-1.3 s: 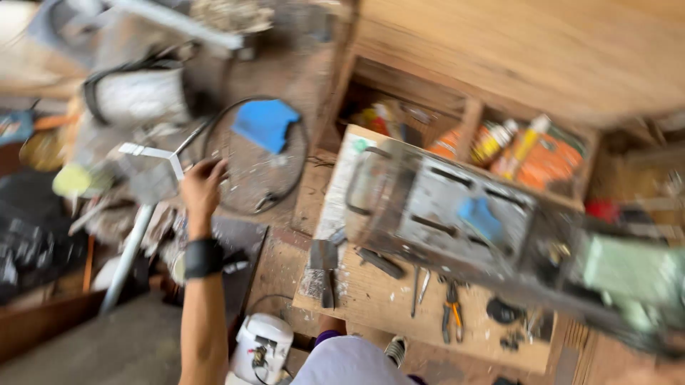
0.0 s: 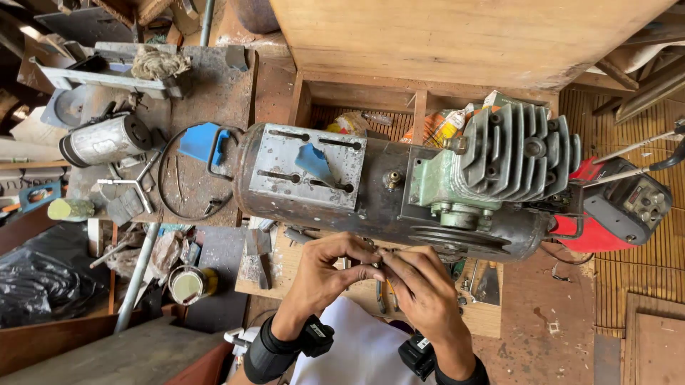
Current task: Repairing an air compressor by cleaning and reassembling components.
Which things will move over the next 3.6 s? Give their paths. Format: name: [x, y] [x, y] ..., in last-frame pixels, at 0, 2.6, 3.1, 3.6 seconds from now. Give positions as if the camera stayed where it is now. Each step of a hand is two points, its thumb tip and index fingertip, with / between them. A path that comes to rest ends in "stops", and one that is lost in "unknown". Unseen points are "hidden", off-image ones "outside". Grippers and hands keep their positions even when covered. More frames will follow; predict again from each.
left hand: [378, 276]/[374, 260] [387, 137]/[387, 138] [396, 136]/[394, 140] [400, 136]/[399, 140]

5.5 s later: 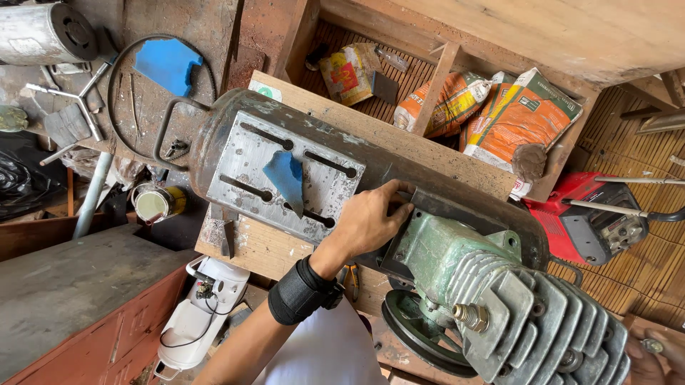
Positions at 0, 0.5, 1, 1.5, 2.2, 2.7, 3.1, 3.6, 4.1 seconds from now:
small metal nut: hidden hidden hidden [512, 191] [514, 177] hidden hidden hidden hidden
left hand: [410, 206]/[409, 190] [411, 212]/[415, 191] [409, 213]/[414, 199] [406, 216]/[414, 202] [405, 213]/[411, 203] [406, 214]/[410, 205] [402, 214]/[407, 202] stops

